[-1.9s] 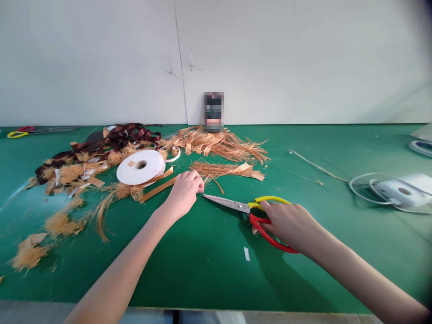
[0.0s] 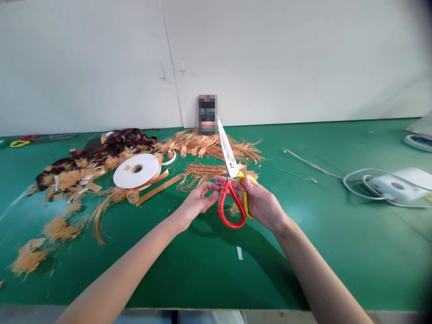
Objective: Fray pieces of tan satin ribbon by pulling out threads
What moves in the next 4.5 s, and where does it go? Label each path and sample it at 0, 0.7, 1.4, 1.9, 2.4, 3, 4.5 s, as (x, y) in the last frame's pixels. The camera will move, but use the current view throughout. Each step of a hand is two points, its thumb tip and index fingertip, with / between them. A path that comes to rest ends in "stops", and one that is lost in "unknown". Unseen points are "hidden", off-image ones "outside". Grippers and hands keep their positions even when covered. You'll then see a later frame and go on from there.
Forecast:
large scissors with red and yellow handles: (233, 178) (237, 180) (298, 165) (300, 175) (290, 183) (284, 186) (286, 191)
tan satin ribbon strip with frayed end: (171, 182) (171, 182) (171, 182) (171, 182) (169, 182) (182, 188) (195, 189)
left hand: (218, 193)/(216, 191) (223, 206)/(224, 214) (112, 159)/(114, 155) unknown
right hand: (242, 175)/(240, 190) (256, 171)/(249, 195) (333, 164)/(301, 174) (308, 168)/(296, 175) (284, 185)/(284, 188) (293, 185)/(298, 194) (216, 200)/(213, 197)

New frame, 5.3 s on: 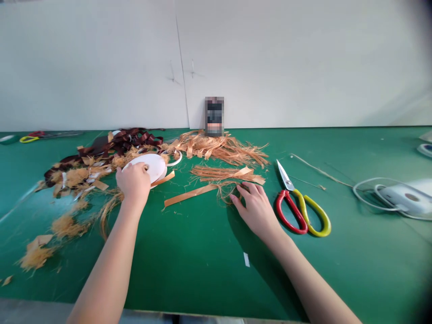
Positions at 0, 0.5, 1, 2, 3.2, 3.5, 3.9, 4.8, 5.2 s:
tan satin ribbon strip with frayed end: (203, 190) (203, 190) (214, 188) (238, 211) (256, 182) (253, 181) (253, 182) (256, 181) (234, 194)
left hand: (141, 168)/(144, 166) (161, 167)/(152, 159) (210, 194)/(207, 195) (225, 204)/(233, 192) (201, 179)/(201, 191) (181, 162)/(182, 171) (173, 164)/(183, 168) (167, 160)/(175, 157) (228, 200)/(231, 193)
right hand: (233, 195)/(235, 188) (244, 185)/(247, 183) (236, 195)/(238, 183) (226, 201)/(228, 199) (262, 177)/(263, 181) (259, 178)/(258, 180) (259, 178)/(259, 179) (262, 177)/(263, 179) (239, 190)/(240, 188)

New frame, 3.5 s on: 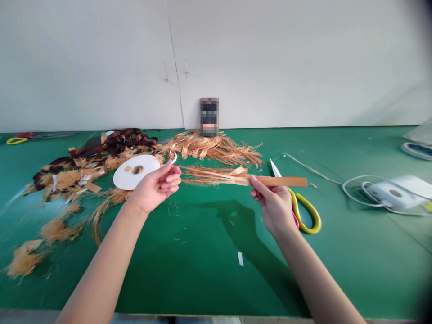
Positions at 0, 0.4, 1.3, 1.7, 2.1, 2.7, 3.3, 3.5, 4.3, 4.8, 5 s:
tan satin ribbon strip with frayed end: (246, 181) (247, 181) (250, 180) (228, 193) (226, 182) (235, 176) (230, 189) (231, 191) (220, 159) (223, 164) (224, 163)
left hand: (174, 163)/(175, 172) (167, 165)/(177, 169) (160, 161)/(169, 157) (222, 200)/(225, 192) (205, 181)/(206, 188) (167, 161)/(166, 166) (210, 183)/(214, 180) (232, 194)/(233, 194) (219, 156)/(221, 143) (224, 167)/(222, 142) (224, 169)/(222, 141)
right hand: (252, 178)/(251, 179) (252, 177)/(252, 178) (255, 177)/(256, 179) (233, 189)/(233, 188) (250, 178)/(250, 179) (260, 176)/(260, 177) (244, 183)/(246, 185) (234, 186)/(234, 186) (221, 163)/(219, 170) (231, 168)/(229, 171) (235, 167)/(233, 168)

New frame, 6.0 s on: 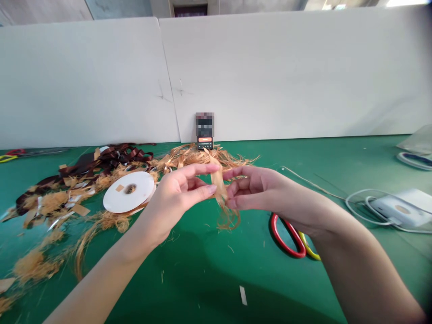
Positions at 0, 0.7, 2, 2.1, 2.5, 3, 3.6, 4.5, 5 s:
tan satin ribbon strip with frayed end: (220, 187) (229, 192) (231, 180) (226, 181) (212, 192) (215, 194) (217, 186) (214, 190) (211, 194)
left hand: (218, 184)/(219, 168) (241, 200)/(231, 196) (198, 187)/(206, 179) (206, 193)/(214, 188) (214, 200)/(213, 202) (211, 201)/(218, 205) (209, 201)/(212, 206) (205, 195)/(207, 201) (200, 190)/(211, 195)
right hand: (228, 203)/(216, 180) (228, 176)/(225, 165) (232, 171)/(234, 165) (223, 176)/(227, 170) (207, 190)/(215, 188) (207, 192)/(221, 187) (211, 191)/(212, 186) (213, 192)/(213, 182) (210, 202)/(210, 192)

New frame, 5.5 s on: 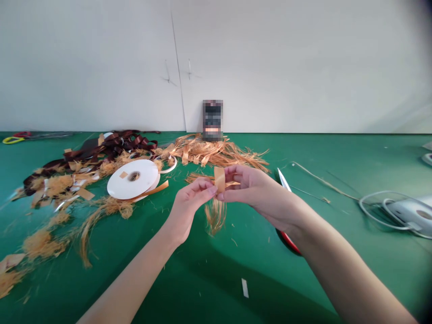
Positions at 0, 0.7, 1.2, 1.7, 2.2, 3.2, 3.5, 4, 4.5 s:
tan satin ribbon strip with frayed end: (219, 189) (216, 189) (213, 198) (222, 187) (229, 199) (244, 198) (244, 197) (249, 186) (220, 164)
left hand: (217, 188)/(214, 196) (207, 180)/(212, 184) (207, 179)/(213, 185) (213, 188)/(213, 188) (196, 191)/(194, 192) (238, 224)/(220, 199) (227, 213)/(222, 197) (247, 195)/(248, 198) (233, 160)/(225, 163)
right hand: (216, 197)/(217, 178) (224, 199)/(221, 177) (222, 203)/(215, 200) (229, 169)/(234, 163) (258, 193)/(268, 182) (275, 190)/(283, 186) (274, 192)/(281, 184) (262, 169)/(259, 156) (221, 180)/(224, 156)

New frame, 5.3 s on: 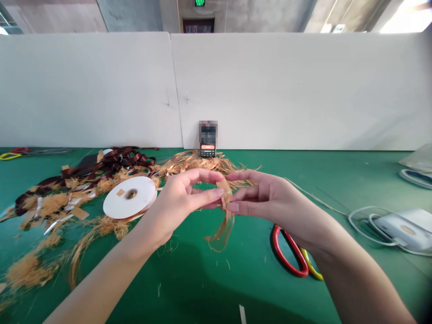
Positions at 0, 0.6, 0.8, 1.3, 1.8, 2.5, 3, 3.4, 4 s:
tan satin ribbon strip with frayed end: (226, 196) (230, 195) (228, 194) (230, 195) (225, 195) (221, 190) (220, 187) (215, 185) (209, 181)
left hand: (225, 190)/(222, 180) (223, 198)/(222, 175) (222, 197)/(223, 175) (227, 194)/(225, 178) (226, 196)/(224, 178) (224, 190)/(218, 170) (219, 189)/(217, 168) (211, 190)/(213, 165) (205, 186)/(208, 162)
right hand: (230, 205)/(224, 178) (237, 198)/(229, 174) (237, 197)/(231, 173) (230, 196)/(225, 174) (231, 201)/(226, 177) (230, 198)/(225, 175) (244, 189)/(234, 180) (240, 189)/(234, 178) (232, 184)/(245, 200)

